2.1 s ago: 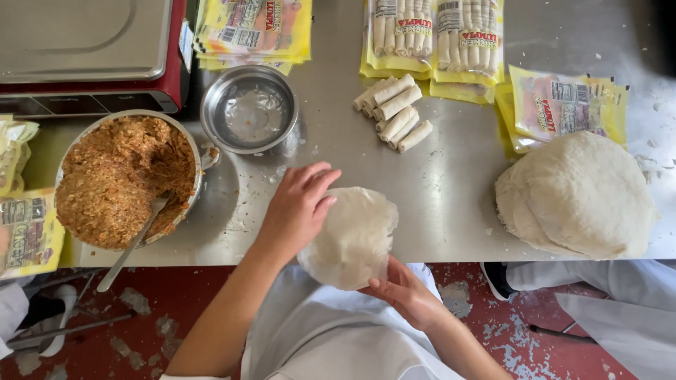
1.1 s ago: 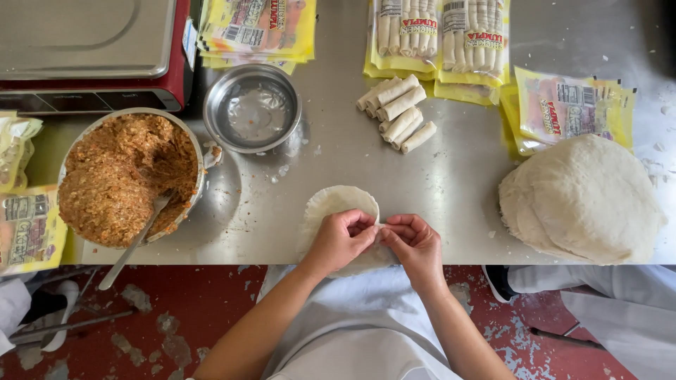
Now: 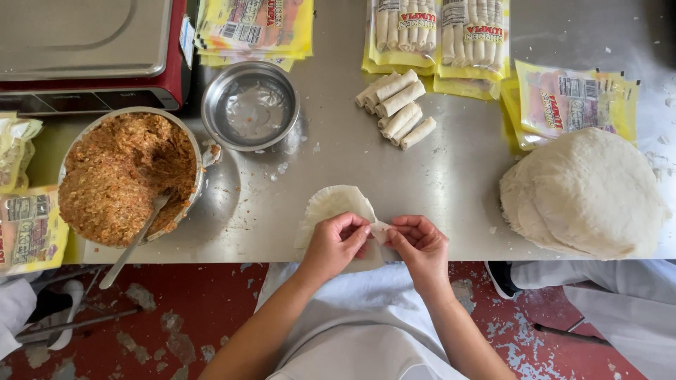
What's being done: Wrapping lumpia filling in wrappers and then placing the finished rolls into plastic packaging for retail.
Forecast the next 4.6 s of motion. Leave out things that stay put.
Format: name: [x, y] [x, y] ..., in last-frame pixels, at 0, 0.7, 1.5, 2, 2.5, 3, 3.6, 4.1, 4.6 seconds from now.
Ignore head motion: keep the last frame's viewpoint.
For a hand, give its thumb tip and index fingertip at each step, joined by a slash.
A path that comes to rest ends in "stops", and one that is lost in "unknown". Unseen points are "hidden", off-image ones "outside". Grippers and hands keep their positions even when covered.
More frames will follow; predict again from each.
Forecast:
round lumpia wrapper: [343, 222] [351, 225] [352, 225] [350, 232] [342, 216] [303, 210] [350, 186] [350, 209] [351, 210]
round lumpia wrapper: hidden hidden hidden [375, 239] [409, 220] [556, 206] stops
metal fork: [137, 239] [137, 239] [137, 239] [137, 239] [137, 239] [137, 239] [137, 239] [129, 240] [119, 187]
left hand: [369, 230]/[374, 230] [350, 221]/[358, 213] [358, 232]/[365, 229] [354, 232]/[342, 242] [311, 206]/[323, 216] [297, 209]/[299, 227] [302, 215]/[316, 210] [131, 246]/[116, 252] [117, 206]/[113, 201]
right hand: [387, 233]/[393, 223] [390, 232]/[389, 224] [381, 235]/[387, 209] [392, 222]/[386, 218] [442, 195]/[438, 211] unknown

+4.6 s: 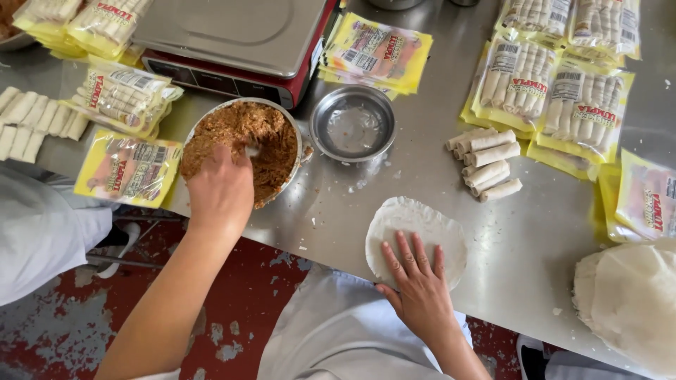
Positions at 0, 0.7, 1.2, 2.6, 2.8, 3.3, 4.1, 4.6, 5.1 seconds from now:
round lumpia wrapper: [415, 241] [415, 241] [415, 241] [415, 241] [418, 242] [420, 232] [433, 235] [419, 247] [421, 249]
metal fork: [243, 160] [233, 178] [365, 256] [259, 195] [242, 207] stops
left hand: [236, 175]/[233, 170] [227, 187]/[238, 177] [357, 256]/[362, 256] [257, 211]/[258, 198] [368, 242]/[378, 234] [401, 246]/[409, 243] [414, 250]/[427, 237] [409, 219]/[418, 202] [414, 240]/[427, 212]
right hand: [375, 287]/[384, 244] [374, 286]/[384, 242] [441, 273]/[438, 233] [438, 299]/[438, 297] [438, 286]/[430, 287] [436, 258]/[436, 253] [462, 269]/[466, 259] [430, 276]/[428, 254] [412, 283]/[423, 260]

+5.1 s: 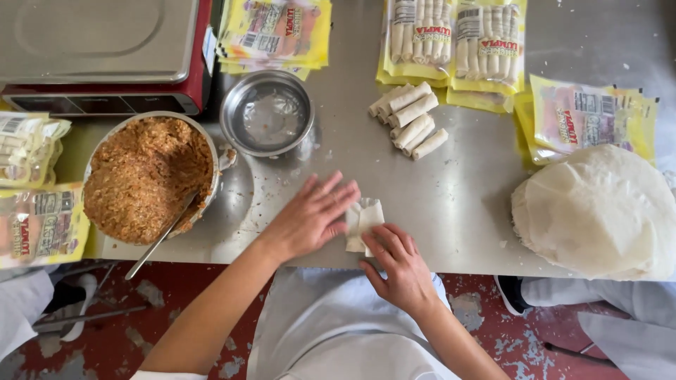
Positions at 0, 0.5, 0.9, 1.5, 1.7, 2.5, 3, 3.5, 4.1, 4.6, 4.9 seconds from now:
round lumpia wrapper: [364, 224] [371, 226] [369, 219] [367, 210] [364, 205] [385, 191] [429, 134] stops
round lumpia wrapper: [597, 209] [597, 209] [597, 209] [597, 209] [597, 209] [597, 209] [597, 209] [591, 211] [451, 228] [368, 236] [361, 217]
left hand: [349, 219]/[355, 187] [364, 246]/[370, 214] [357, 232]/[357, 232] [350, 214]/[356, 212] [345, 217]/[355, 207] [354, 238]/[376, 232] [353, 231]/[357, 223] [380, 240]/[386, 232] [391, 231]/[395, 195] [338, 244]/[333, 202] [327, 233]/[322, 192]
right hand: [360, 260]/[364, 236] [384, 259]/[382, 224] [387, 233]/[379, 227] [385, 219]/[375, 215] [384, 216]/[375, 203] [405, 186]/[401, 179] [460, 162]/[473, 147] [651, 233]/[657, 232] [499, 232]/[490, 224] [405, 241]/[417, 212] [401, 226]/[416, 191]

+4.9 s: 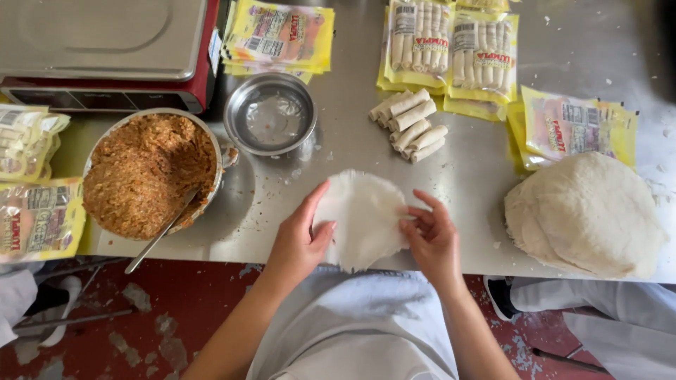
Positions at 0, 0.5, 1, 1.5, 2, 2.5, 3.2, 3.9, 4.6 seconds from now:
round lumpia wrapper: [362, 218] [356, 226] [356, 226] [356, 226] [356, 226] [357, 217] [358, 208] [370, 204] [365, 225]
metal fork: [163, 231] [161, 236] [165, 220] [169, 205] [314, 254] [175, 204] [170, 224] stops
left hand: [331, 232]/[326, 191] [151, 243]/[133, 244] [154, 214]/[155, 218] [158, 216]/[167, 202] [294, 265]/[306, 251] [161, 239]/[168, 214] [334, 227]/[336, 217] [351, 230]/[365, 221] [337, 178]/[331, 147]
right hand: [402, 227]/[416, 193] [370, 273]/[380, 237] [374, 276]/[364, 242] [370, 274]/[362, 240] [373, 270]/[371, 254] [390, 244]/[377, 246] [383, 229]/[376, 221] [392, 231]/[391, 224] [365, 267]/[368, 235]

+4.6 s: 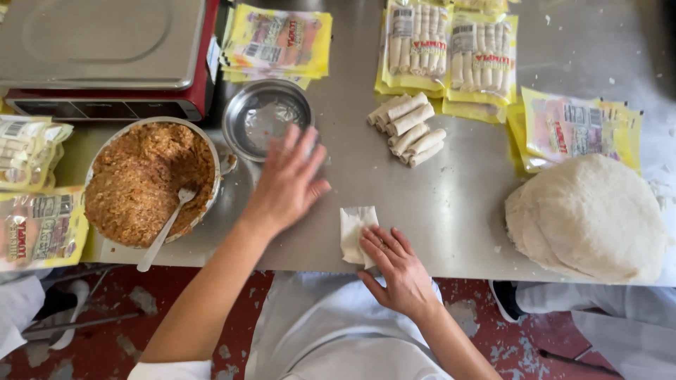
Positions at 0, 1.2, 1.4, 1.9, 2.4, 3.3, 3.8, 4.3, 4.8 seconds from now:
round lumpia wrapper: [359, 232] [361, 229] [363, 224] [361, 218] [360, 202] [423, 135] stops
yellow plastic lumpia bag: [279, 40] [279, 40] [279, 40] [279, 40] [279, 40] [282, 41] outside [376, 223] [371, 220]
left hand: [330, 186]/[325, 154] [351, 247]/[359, 233] [341, 243]/[354, 240] [336, 230]/[350, 221] [348, 220]/[352, 192] [326, 59]/[320, 52] [307, 17]/[306, 22] [326, 273]/[333, 259] [340, 278]/[345, 271]
right hand: [359, 274]/[362, 242] [376, 249]/[373, 235] [378, 239]/[371, 233] [381, 225]/[368, 216] [375, 204]/[366, 182] [414, 154]/[417, 134] [450, 143]/[453, 126] [342, 289]/[354, 263] [356, 271]/[352, 268]

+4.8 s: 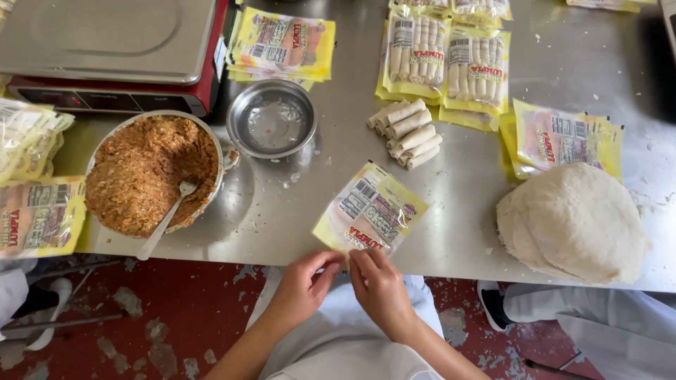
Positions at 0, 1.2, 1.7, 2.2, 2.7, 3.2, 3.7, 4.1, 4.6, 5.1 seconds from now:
round lumpia wrapper: [423, 147] [423, 147] [423, 147] [423, 147] [423, 147] [426, 156] [413, 220] [416, 222] [392, 230] [399, 247]
round lumpia wrapper: [416, 137] [416, 137] [416, 137] [416, 137] [402, 154] [429, 215] [419, 231] [423, 234] [399, 241] [407, 256]
yellow plastic lumpia bag: [370, 214] [344, 230] [328, 248] [374, 222] stops
rolled lumpia: [407, 144] [407, 144] [407, 144] [407, 144] [407, 144] [407, 144] [407, 144] [407, 179] [381, 219] [387, 240]
left hand: [339, 270]/[343, 264] [333, 244]/[349, 251] [326, 267]/[337, 240] [264, 251]/[276, 241] [382, 150]/[400, 131] [424, 163]/[418, 158] [421, 181]/[418, 174] [409, 173]/[402, 177] [391, 208]/[402, 190] [408, 212]/[414, 208]
right hand: [354, 263]/[350, 260] [321, 285]/[315, 289] [366, 252]/[376, 229] [425, 146]/[442, 135] [416, 161]/[424, 151] [446, 206]/[445, 191] [436, 223]/[431, 201] [434, 228]/[434, 203] [406, 233]/[404, 206] [412, 245]/[410, 222]

